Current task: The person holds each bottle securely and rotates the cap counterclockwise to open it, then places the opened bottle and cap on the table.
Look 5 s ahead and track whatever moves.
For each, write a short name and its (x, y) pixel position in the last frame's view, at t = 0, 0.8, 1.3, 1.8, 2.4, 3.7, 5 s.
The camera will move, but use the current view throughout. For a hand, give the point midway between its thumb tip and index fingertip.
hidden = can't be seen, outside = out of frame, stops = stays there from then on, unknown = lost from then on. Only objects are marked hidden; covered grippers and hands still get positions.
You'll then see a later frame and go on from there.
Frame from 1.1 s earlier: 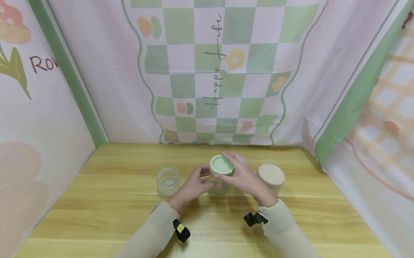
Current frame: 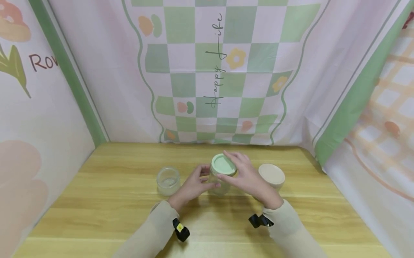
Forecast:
green jar lid: (224, 164) (226, 176) (230, 185) (228, 199) (228, 210) (226, 217) (229, 221)
right hand: (229, 163) (234, 175) (235, 185) (233, 198) (234, 208) (233, 218) (245, 188)

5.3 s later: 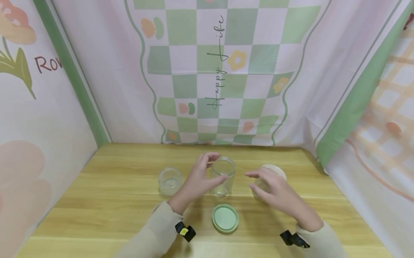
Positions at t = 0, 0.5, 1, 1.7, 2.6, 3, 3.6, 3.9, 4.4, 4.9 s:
left hand: (232, 166) (251, 174) (268, 184) (271, 184) (273, 184) stops
right hand: (256, 181) (276, 175) (286, 171) (283, 172) (278, 173) stops

